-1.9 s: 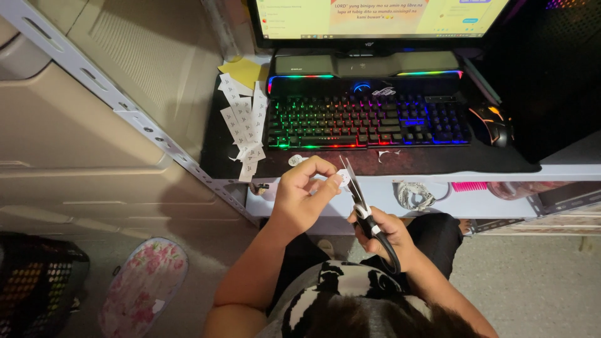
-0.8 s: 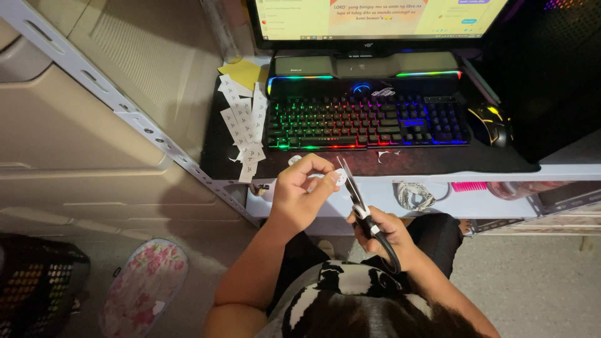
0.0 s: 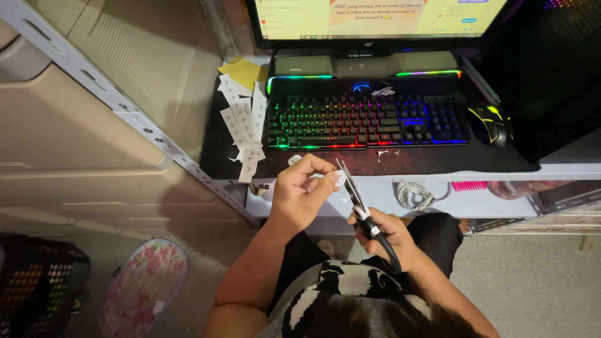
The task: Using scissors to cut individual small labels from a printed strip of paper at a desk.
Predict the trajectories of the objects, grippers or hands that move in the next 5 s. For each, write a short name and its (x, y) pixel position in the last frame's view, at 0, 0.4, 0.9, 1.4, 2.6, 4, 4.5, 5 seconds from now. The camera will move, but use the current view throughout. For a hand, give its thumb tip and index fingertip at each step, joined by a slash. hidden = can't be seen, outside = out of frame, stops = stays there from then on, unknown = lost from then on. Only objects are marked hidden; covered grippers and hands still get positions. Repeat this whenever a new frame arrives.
black-and-white handled scissors: (362, 213) (363, 214) (362, 215) (362, 215) (359, 211) (352, 126) (333, 132) (357, 108)
left hand: (332, 176)/(331, 179) (333, 177)/(333, 178) (331, 174)/(331, 175) (332, 172)/(332, 177) (327, 162)/(326, 167) (311, 136)/(290, 112) (310, 134)/(288, 104) (338, 147)/(332, 128)
right hand: (367, 252)/(351, 229) (367, 253)/(352, 230) (367, 252)/(353, 231) (366, 252)/(353, 232) (361, 242)/(352, 225) (343, 149)/(356, 120) (344, 158)/(340, 120) (355, 132)/(362, 99)

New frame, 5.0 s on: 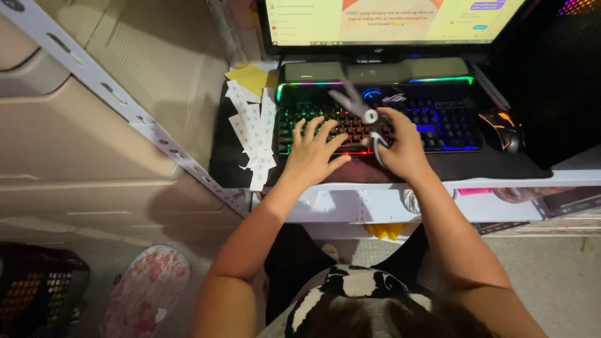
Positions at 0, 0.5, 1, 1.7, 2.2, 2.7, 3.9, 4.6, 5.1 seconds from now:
black-and-white handled scissors: (371, 117) (342, 131) (362, 117) (361, 124) (358, 118) (372, 122) (402, 160) (394, 173) (392, 175)
left hand: (351, 157)/(344, 137) (309, 140)/(307, 134) (325, 148)/(314, 130) (326, 148)/(314, 132) (349, 161)/(343, 139) (354, 151)/(344, 116) (263, 158)/(250, 137) (268, 139)/(247, 139) (261, 139)/(253, 127)
right hand: (369, 142)/(376, 109) (358, 155)/(346, 119) (364, 145)/(366, 114) (360, 153)/(364, 119) (366, 146)/(360, 111) (382, 148)/(379, 115) (386, 180)/(406, 154) (389, 188)/(403, 165) (394, 195)/(403, 166)

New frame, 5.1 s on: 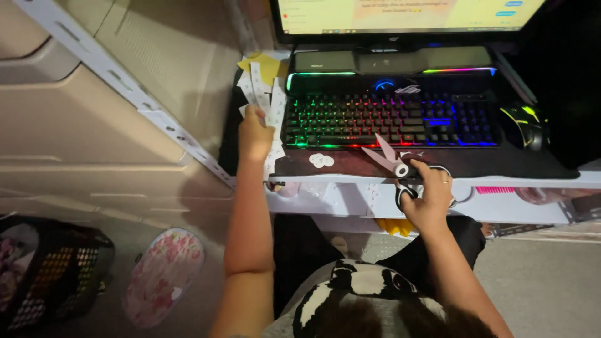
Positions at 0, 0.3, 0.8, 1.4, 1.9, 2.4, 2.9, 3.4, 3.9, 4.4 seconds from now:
black-and-white handled scissors: (401, 170) (417, 169) (358, 225) (331, 237) (329, 242) (330, 236) (355, 218) (400, 186) (390, 158) (390, 158)
printed white paper strip: (258, 92) (263, 113) (321, 153) (334, 164) (331, 169) (329, 170) (253, 123) (265, 137) stops
small square white label: hidden hidden hidden hidden hidden (322, 183) (319, 161) (317, 143) (315, 130) (319, 134)
left hand: (270, 130)/(262, 118) (264, 134)/(266, 121) (314, 170)/(323, 149) (318, 185)/(335, 164) (318, 187)/(334, 165) (316, 188)/(332, 167) (257, 143)/(253, 125) (269, 151)/(266, 134) (316, 130)/(313, 129) (318, 132)/(315, 133)
right hand: (403, 190)/(412, 161) (400, 187)/(413, 160) (365, 239)/(358, 217) (363, 247)/(354, 224) (367, 248)/(354, 226) (364, 247)/(354, 225) (370, 230)/(370, 204) (429, 189)/(419, 164) (408, 161)/(400, 145) (353, 130)/(348, 114)

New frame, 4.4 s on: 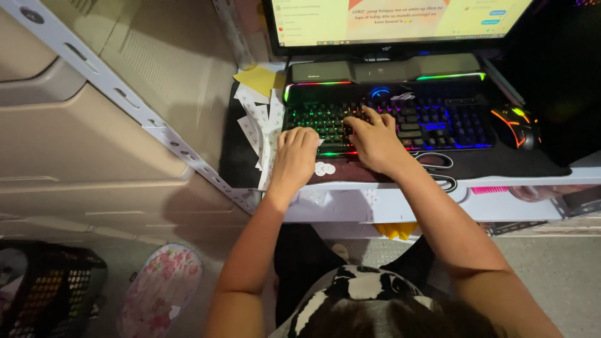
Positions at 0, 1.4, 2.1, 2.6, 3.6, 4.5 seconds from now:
right hand: (352, 138)/(346, 122) (367, 149)/(364, 145) (382, 140)/(379, 129) (365, 154)/(364, 148) (368, 145)/(365, 142) (361, 134)/(356, 135)

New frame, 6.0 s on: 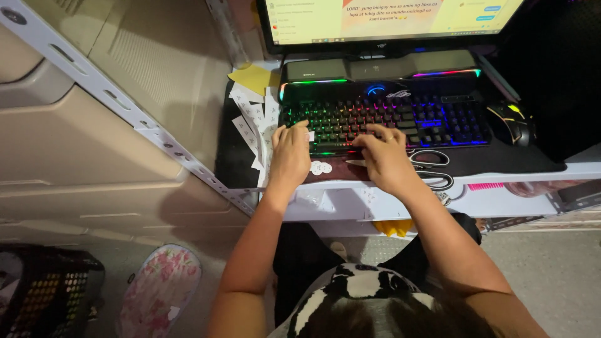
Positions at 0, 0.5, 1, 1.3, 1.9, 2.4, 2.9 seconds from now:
left hand: (306, 135)/(307, 136) (308, 135)/(308, 137) (313, 137)/(312, 139) (318, 140)/(316, 141) (311, 137)/(309, 138) stops
right hand: (366, 151)/(357, 144) (375, 128)/(371, 120) (351, 140)/(346, 126) (354, 142)/(351, 132) (365, 144)/(366, 134) (360, 136)/(361, 126) (383, 135)/(365, 122)

